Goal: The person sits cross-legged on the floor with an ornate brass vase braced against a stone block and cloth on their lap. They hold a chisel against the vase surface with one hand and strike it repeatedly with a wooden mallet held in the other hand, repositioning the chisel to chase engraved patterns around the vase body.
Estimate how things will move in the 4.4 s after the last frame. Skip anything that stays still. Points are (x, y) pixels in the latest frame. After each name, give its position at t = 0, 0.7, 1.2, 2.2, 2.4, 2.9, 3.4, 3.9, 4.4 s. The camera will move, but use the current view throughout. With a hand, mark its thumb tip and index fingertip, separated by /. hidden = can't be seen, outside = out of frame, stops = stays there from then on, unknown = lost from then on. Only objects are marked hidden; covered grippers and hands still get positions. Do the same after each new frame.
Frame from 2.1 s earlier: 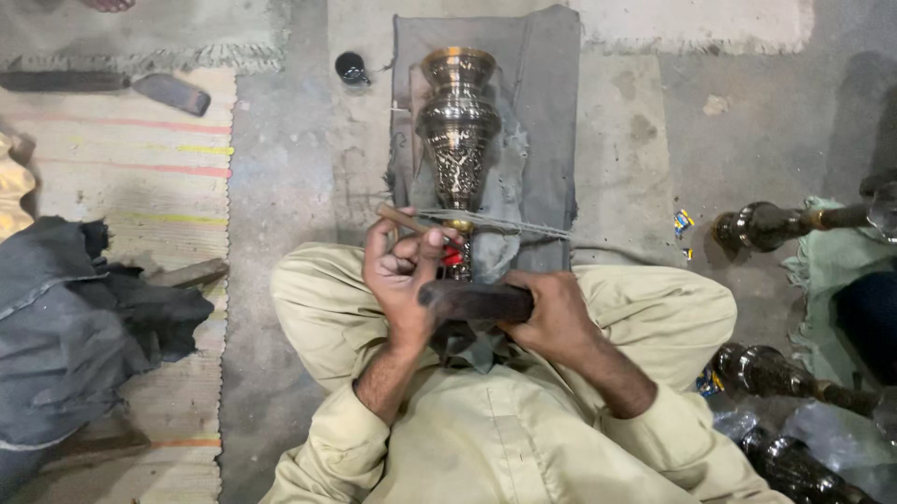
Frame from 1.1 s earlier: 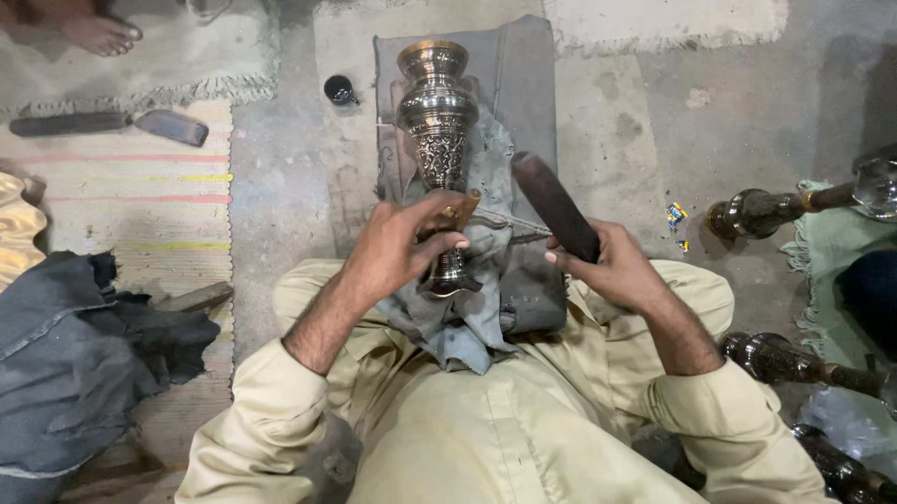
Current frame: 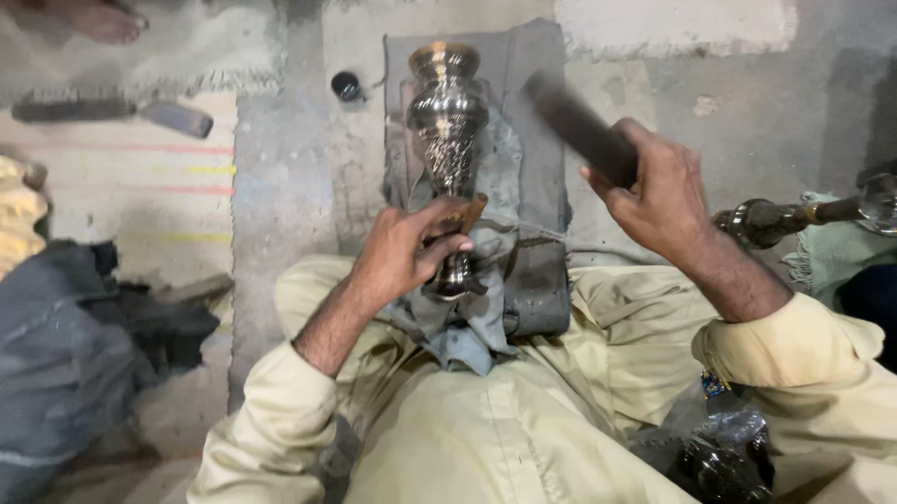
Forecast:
dark wooden mallet stick: (600, 144) (606, 184) (610, 182) (582, 196) (575, 197) (561, 144) (574, 145) (589, 98) (592, 157)
small chisel with red band: (467, 220) (468, 221) (469, 220) (441, 206) (450, 209) (449, 212) (453, 206) stops
left hand: (470, 242)/(465, 198) (471, 240)/(466, 200) (471, 239)/(469, 198) (446, 222)/(441, 180) (454, 226)/(449, 185) (457, 229)/(445, 189) (460, 226)/(451, 186) (459, 225)/(451, 187) (453, 222)/(448, 181)
right hand: (597, 181)/(603, 157) (604, 187)/(595, 168) (613, 181)/(605, 168) (578, 229)/(589, 210) (571, 222)/(585, 203) (560, 169)/(563, 154) (578, 160)/(573, 140) (573, 148)/(587, 133) (585, 163)/(586, 139)

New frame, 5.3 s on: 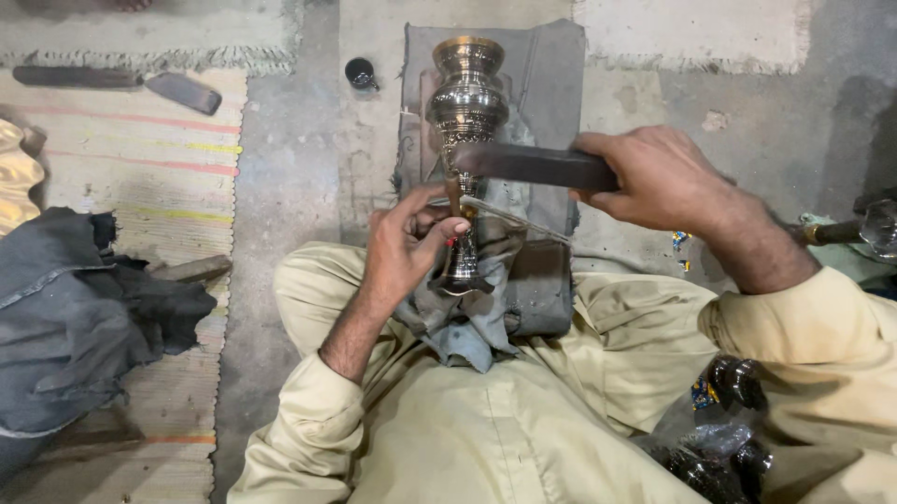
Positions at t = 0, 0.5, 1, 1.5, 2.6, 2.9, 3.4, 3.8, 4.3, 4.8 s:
dark wooden mallet stick: (582, 171) (597, 125) (579, 108) (592, 137) (587, 139) (587, 126) (583, 126) (577, 139) (582, 130) (594, 209)
small chisel with red band: (454, 206) (456, 211) (453, 207) (450, 211) (441, 214) (438, 214) (437, 217) (433, 219) (408, 203) (489, 217)
left hand: (459, 222)/(448, 184) (461, 222)/(450, 186) (458, 224)/(448, 185) (453, 224)/(444, 186) (446, 231)/(435, 199) (445, 228)/(437, 195) (441, 230)/(437, 198) (432, 228)/(428, 196) (422, 216)/(412, 190) (491, 240)/(489, 201)
right hand: (581, 191)/(582, 161) (590, 143)/(574, 108) (591, 139)/(575, 106) (588, 159)/(583, 123) (578, 150)/(553, 119) (579, 139)/(558, 112) (574, 135)/(559, 107) (576, 146)/(555, 125) (579, 150)/(561, 123) (589, 232)/(596, 206)

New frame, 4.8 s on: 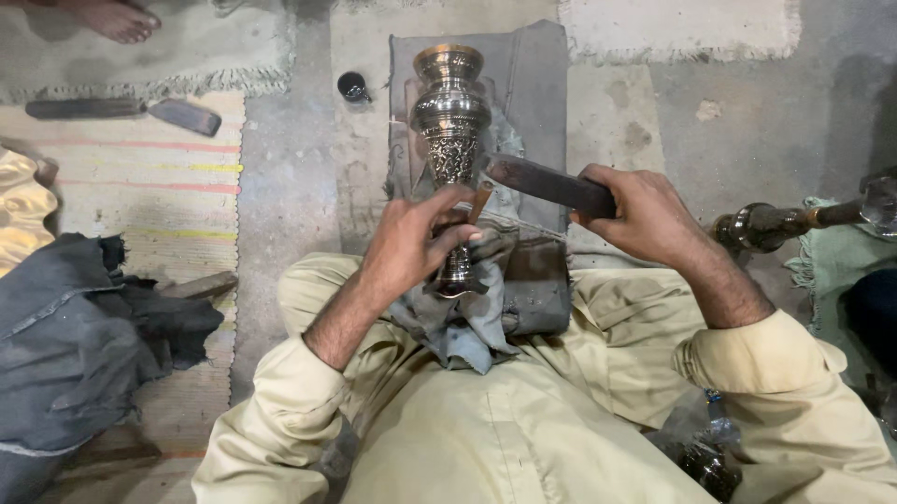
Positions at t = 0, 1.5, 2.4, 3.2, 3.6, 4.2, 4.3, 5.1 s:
dark wooden mallet stick: (582, 196) (612, 158) (630, 193) (606, 157) (597, 163) (611, 184) (609, 155) (545, 249)
small chisel with red band: (475, 209) (489, 212) (473, 206) (493, 213) (492, 213) (492, 212) (488, 210) (394, 232)
left hand: (478, 232)/(474, 193) (491, 235)/(487, 195) (483, 224)/(473, 186) (496, 236)/(488, 201) (490, 238)/(483, 202) (491, 233)/(485, 195) (490, 233)/(482, 196) (405, 239)/(395, 219)
right hand: (578, 219)/(583, 194) (612, 189)/(622, 166) (625, 200)/(609, 180) (603, 188)/(610, 167) (592, 185)/(601, 170) (614, 188)/(606, 172) (615, 173)/(620, 156) (511, 305)/(527, 272)

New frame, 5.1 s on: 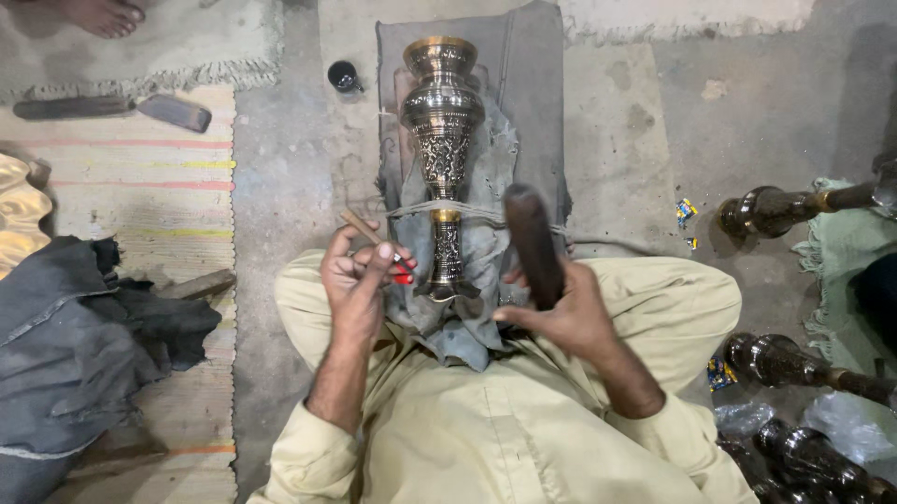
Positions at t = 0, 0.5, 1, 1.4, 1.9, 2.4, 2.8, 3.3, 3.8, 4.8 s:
dark wooden mallet stick: (537, 255) (489, 259) (534, 278) (559, 274) (565, 149) (571, 174) (576, 175) (576, 175) (578, 165) (578, 163)
small chisel with red band: (376, 239) (386, 237) (376, 230) (435, 227) (443, 229) (446, 223) (441, 226) stops
left hand: (388, 247)/(377, 226) (388, 242)/(384, 222) (392, 246)/(379, 215) (438, 251)/(431, 209) (451, 249)/(436, 208) (453, 245)/(441, 204) (448, 246)/(437, 202) (442, 246)/(432, 205) stops
right hand: (500, 315)/(518, 280) (460, 303)/(476, 289) (500, 292)/(509, 278) (538, 298)/(532, 277) (554, 202)/(561, 173) (574, 188)/(575, 163) (573, 178)/(573, 158) (583, 184)/(574, 162) (572, 173)/(560, 145) (578, 167)/(568, 148)

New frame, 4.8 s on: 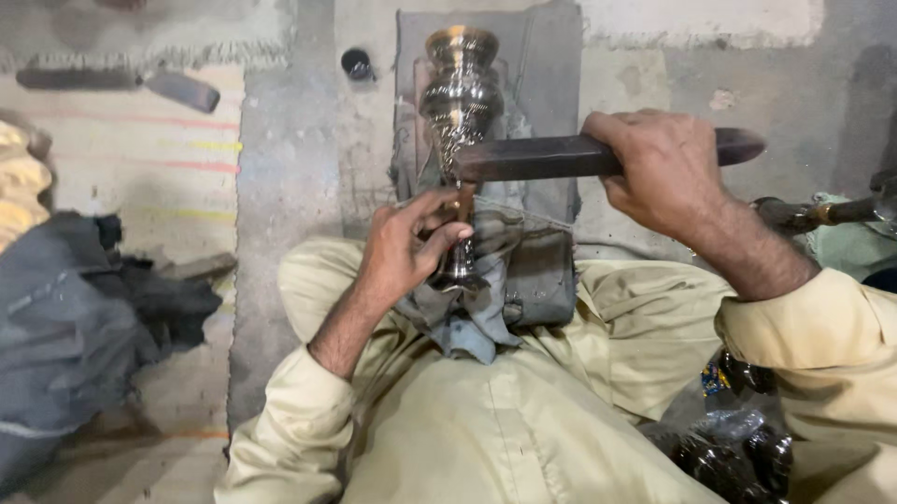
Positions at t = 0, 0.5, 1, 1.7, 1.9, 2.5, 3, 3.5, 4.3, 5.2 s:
dark wooden mallet stick: (608, 154) (606, 177) (598, 242) (615, 189) (620, 180) (623, 174) (627, 196) (641, 180) (616, 208) (632, 174)
small chisel with red band: (464, 207) (388, 185) (475, 208) (483, 217) (484, 215) (479, 216) (477, 216) (492, 215) stops
left hand: (466, 228)/(457, 186) (406, 202)/(393, 175) (474, 233)/(479, 192) (478, 240)/(482, 200) (478, 239)/(483, 199) (477, 242)/(482, 202) (472, 236)/(481, 197) (485, 238)/(494, 201) (476, 231)/(488, 194) (481, 233)/(490, 194)
right hand: (608, 158)/(599, 139) (588, 201)/(592, 186) (577, 274)/(576, 249) (611, 201)/(616, 185) (611, 196)/(622, 180) (618, 194)/(629, 173) (616, 208)/(629, 184) (636, 209)/(642, 185) (613, 209)/(620, 185) (625, 207)/(629, 184)

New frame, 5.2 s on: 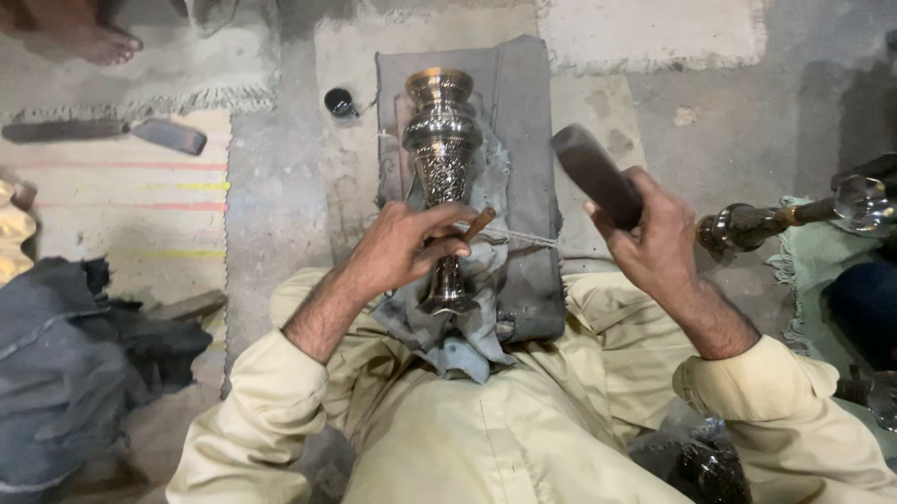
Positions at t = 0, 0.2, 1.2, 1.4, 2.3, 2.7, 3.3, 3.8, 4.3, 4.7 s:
dark wooden mallet stick: (607, 186) (610, 189) (611, 232) (596, 217) (579, 239) (593, 210) (602, 190) (606, 191) (607, 220) (609, 202)
right hand: (603, 217)/(604, 195) (605, 217)/(606, 192) (611, 247)/(606, 215) (598, 240)/(608, 217) (574, 263)/(589, 240) (599, 227)/(599, 203) (593, 222)/(601, 199) (596, 215)/(607, 199) (610, 225)/(606, 203) (611, 216)/(620, 194)

